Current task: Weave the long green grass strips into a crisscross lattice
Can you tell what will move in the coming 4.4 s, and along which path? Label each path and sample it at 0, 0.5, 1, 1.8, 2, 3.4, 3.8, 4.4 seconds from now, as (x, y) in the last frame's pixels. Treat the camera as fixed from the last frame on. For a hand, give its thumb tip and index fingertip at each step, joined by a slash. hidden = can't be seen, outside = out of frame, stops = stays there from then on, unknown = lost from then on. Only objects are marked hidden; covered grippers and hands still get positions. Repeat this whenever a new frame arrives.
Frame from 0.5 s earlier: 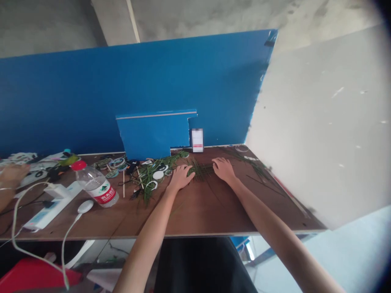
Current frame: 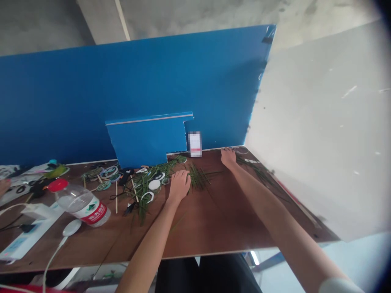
thin green grass strip: (229, 152) (224, 150) (227, 150) (204, 155) (205, 152) (202, 154) (201, 155) (205, 157)
left hand: (188, 176)/(190, 174) (188, 176)/(190, 174) (187, 176)/(189, 174) (212, 193)/(220, 182) (214, 196)/(222, 182) (209, 195)/(218, 179) (213, 200)/(224, 190) (215, 199)/(222, 189)
right hand: (224, 155)/(222, 152) (224, 150)/(221, 148) (229, 152)/(224, 148) (205, 158)/(202, 156) (207, 155)/(205, 152) (202, 154)/(203, 153) (201, 155)/(202, 154) unknown

